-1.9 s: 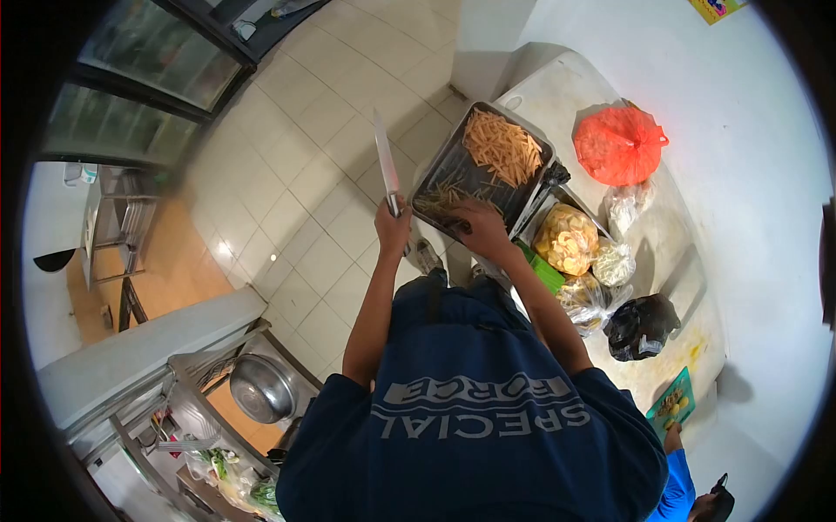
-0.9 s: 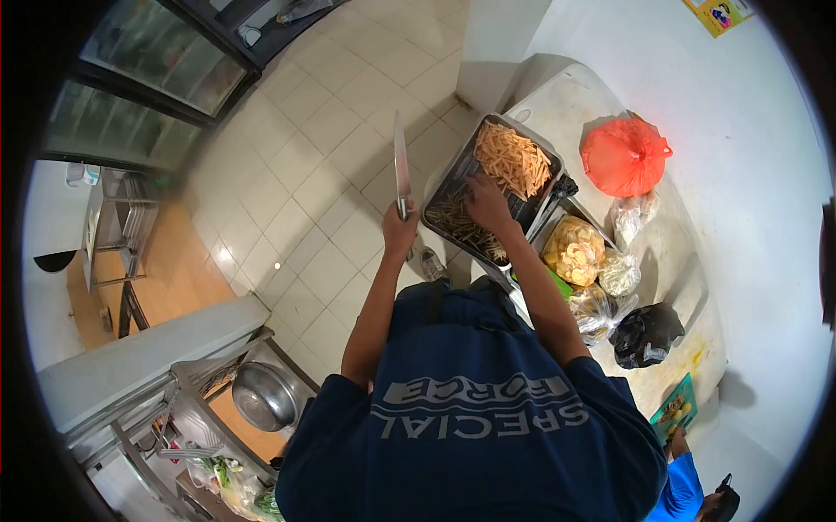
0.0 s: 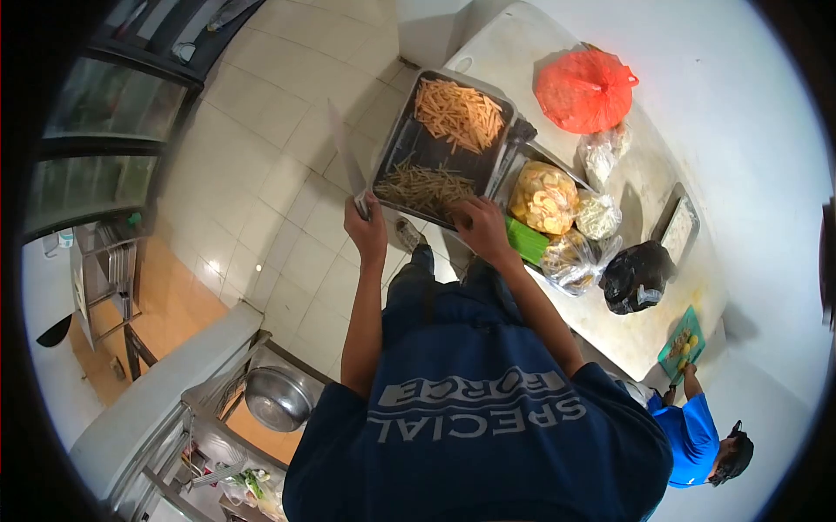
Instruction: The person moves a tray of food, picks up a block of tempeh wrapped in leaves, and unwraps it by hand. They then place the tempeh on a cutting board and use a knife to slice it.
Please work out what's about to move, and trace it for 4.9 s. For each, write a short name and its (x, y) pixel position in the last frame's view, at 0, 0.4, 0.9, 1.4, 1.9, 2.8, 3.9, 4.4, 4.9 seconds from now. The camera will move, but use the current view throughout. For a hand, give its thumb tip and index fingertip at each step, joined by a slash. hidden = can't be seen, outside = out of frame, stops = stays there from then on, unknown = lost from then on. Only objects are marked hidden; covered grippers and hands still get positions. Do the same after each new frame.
large steel kitchen knife: (350, 163) (413, 189) (424, 250) (423, 271) (432, 202) (559, 165) (609, 188) (589, 193) (580, 195)
tempeh block wrapped in green leaf: (526, 241) (526, 241) (520, 248) (517, 248) (527, 243) (527, 244) (534, 245) (536, 250) (543, 245)
left hand: (373, 196)/(370, 197) (435, 224)/(433, 227) (453, 278)/(452, 281) (454, 292)/(451, 293) (462, 237)/(451, 216) (499, 242)/(518, 215) (514, 249)/(513, 215) (507, 248)/(519, 223) (519, 237)/(537, 232)
right hand: (461, 216)/(456, 205) (521, 252)/(525, 228) (519, 258)/(521, 225) (520, 256)/(522, 231) (466, 263)/(455, 238) (543, 214)/(544, 212) (591, 227)/(590, 236) (575, 236)/(573, 241) (570, 237)/(568, 240)

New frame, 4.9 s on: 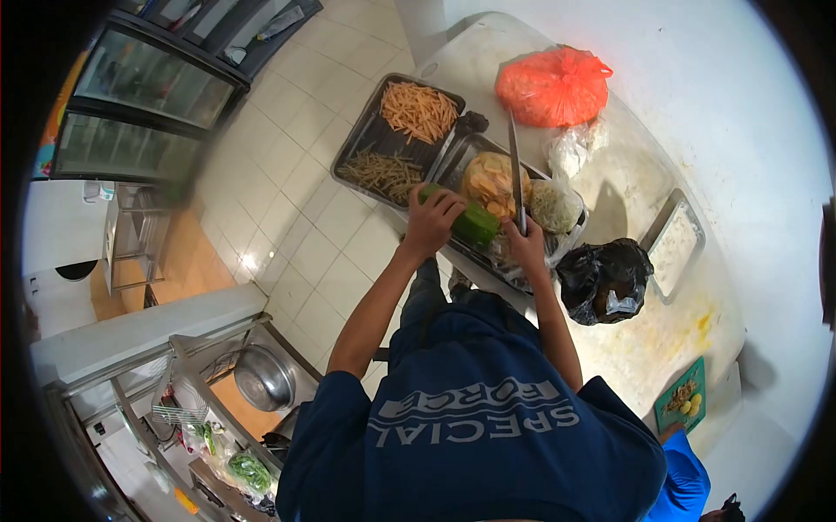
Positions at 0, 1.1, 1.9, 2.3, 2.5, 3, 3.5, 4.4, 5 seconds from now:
large steel kitchen knife: (516, 172) (528, 165) (519, 183) (516, 187) (554, 177) (526, 173) (506, 158) (420, 87) (431, 74)
tempeh block wrapped in green leaf: (460, 215) (470, 205) (445, 214) (444, 217) (437, 214) (422, 211) (365, 210) (330, 194) (339, 193)
left hand: (447, 213)/(461, 206) (442, 208)/(440, 192) (444, 213)/(433, 199) (447, 216)/(432, 204) (438, 214)/(427, 202) (426, 200)/(421, 194) (364, 200)/(369, 199) (333, 189)/(347, 185) (347, 189)/(353, 188)
right hand: (504, 216)/(506, 223) (497, 223)/(508, 200) (498, 232)/(502, 217) (504, 229)/(505, 221) (533, 216)/(531, 211) (514, 217)/(512, 212) (488, 197)/(486, 210) (427, 111)/(435, 102) (436, 84)/(446, 84)

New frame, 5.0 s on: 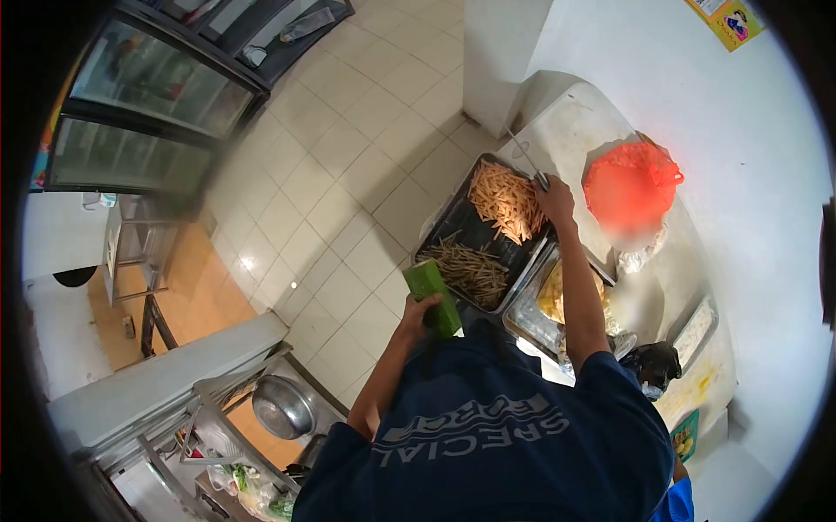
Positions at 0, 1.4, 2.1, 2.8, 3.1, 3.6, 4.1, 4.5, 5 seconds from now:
large steel kitchen knife: (529, 162) (251, 170) (162, 179) (123, 226) (118, 227) (116, 229) (112, 242) (105, 254) (114, 244)
metal tray of cut vegetables: (487, 232) (236, 233) (168, 227) (130, 263) (125, 259) (121, 254) (119, 263) (116, 270) (116, 269)
tempeh block wrapped in green leaf: (432, 299) (192, 274) (148, 269) (117, 294) (114, 287) (111, 276) (115, 286) (117, 290) (107, 266)
pile of cut green beans: (468, 270) (217, 254) (163, 250) (128, 280) (124, 274) (120, 267) (121, 276) stops
left hand: (438, 293)/(440, 285) (190, 266)/(194, 263) (146, 262)/(149, 262) (115, 288)/(117, 289) (112, 281)/(114, 283) (110, 271)/(112, 272) (113, 280)/(115, 283) (115, 285)/(118, 288) (105, 261)/(107, 263)
right hand: (535, 177)/(542, 176) (256, 198)/(261, 202) (167, 191)/(171, 192) (127, 236)/(130, 236) (121, 235)/(125, 234) (119, 235)/(121, 233) (112, 244)/(115, 242) (106, 251)/(107, 249) (114, 249)/(117, 249)

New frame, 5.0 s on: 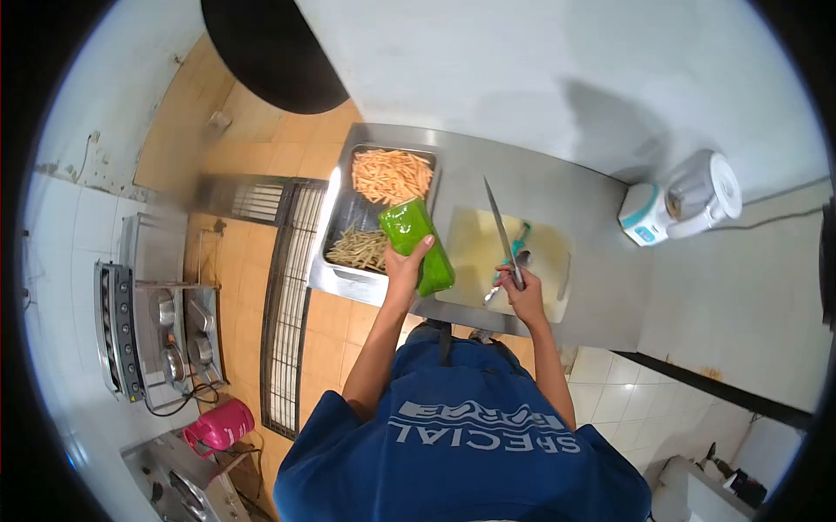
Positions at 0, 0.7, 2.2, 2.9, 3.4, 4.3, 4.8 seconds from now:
large steel kitchen knife: (503, 232) (518, 270) (501, 255) (510, 246) (505, 252) (511, 246) (511, 244)
tempeh block wrapped in green leaf: (417, 247) (498, 293) (476, 249) (478, 247) (478, 250) (491, 249) (482, 258)
left hand: (432, 236)/(417, 226) (494, 277)/(498, 264) (452, 281)/(471, 250) (482, 261)/(472, 235) (471, 250)/(473, 237) (489, 271)/(478, 233) (464, 277)/(456, 244)
right hand: (502, 269)/(500, 267) (512, 321)/(516, 298) (500, 284)/(500, 282) (509, 281)/(508, 280) stops

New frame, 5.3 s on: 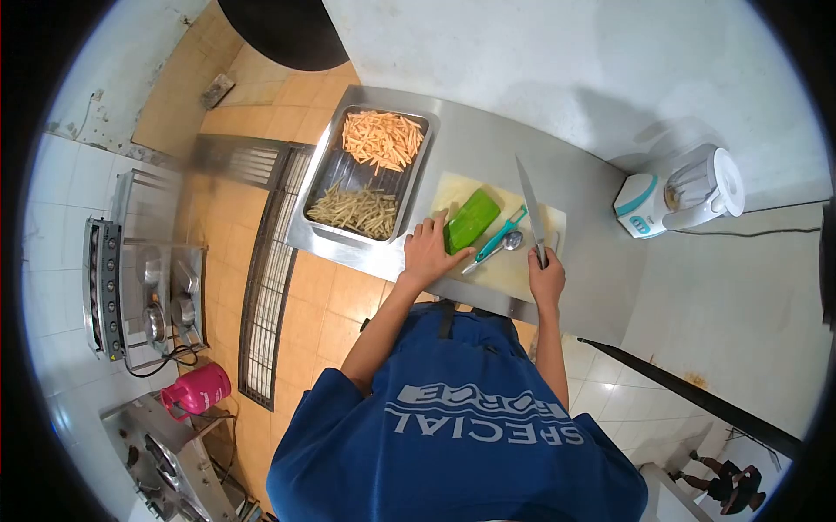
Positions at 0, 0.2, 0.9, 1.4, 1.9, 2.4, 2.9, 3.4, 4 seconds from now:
large steel kitchen knife: (532, 211) (547, 223) (533, 221) (536, 228) stops
left hand: (472, 250)/(444, 209) (467, 242)/(445, 210) (439, 264)/(440, 238) (444, 262)/(440, 233) (440, 255)/(436, 234) (434, 250)/(436, 234) (435, 251)/(436, 235) (466, 249)/(457, 211) (476, 250)/(461, 218)
right hand: (532, 249)/(536, 251) (542, 254)/(552, 249) (534, 256)/(547, 240) (494, 246)/(497, 241) (446, 269)/(445, 272) (449, 260)/(444, 265) (457, 262)/(454, 267) (499, 217)/(497, 218) (478, 227)/(481, 222)

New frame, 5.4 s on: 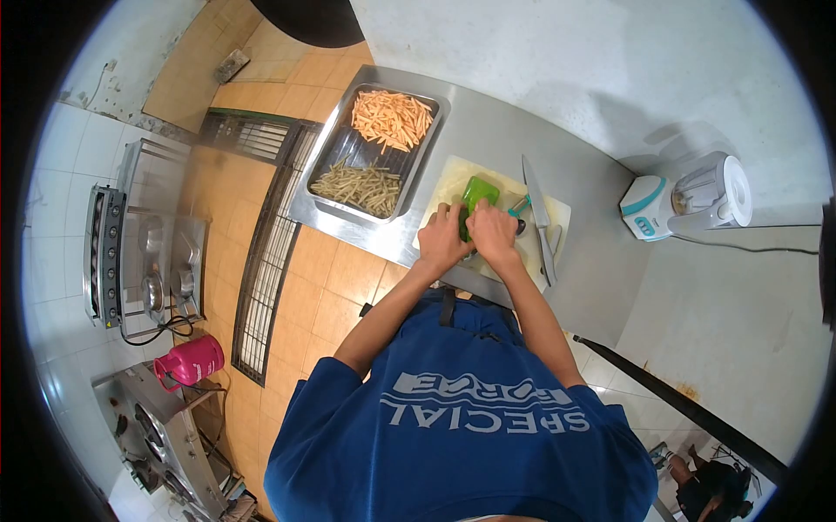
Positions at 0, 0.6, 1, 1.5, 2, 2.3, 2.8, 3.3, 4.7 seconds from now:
left hand: (475, 234)/(462, 204) (479, 236)/(462, 205) (479, 238)/(466, 204) (479, 234)/(462, 205) (472, 216)/(453, 200) stops

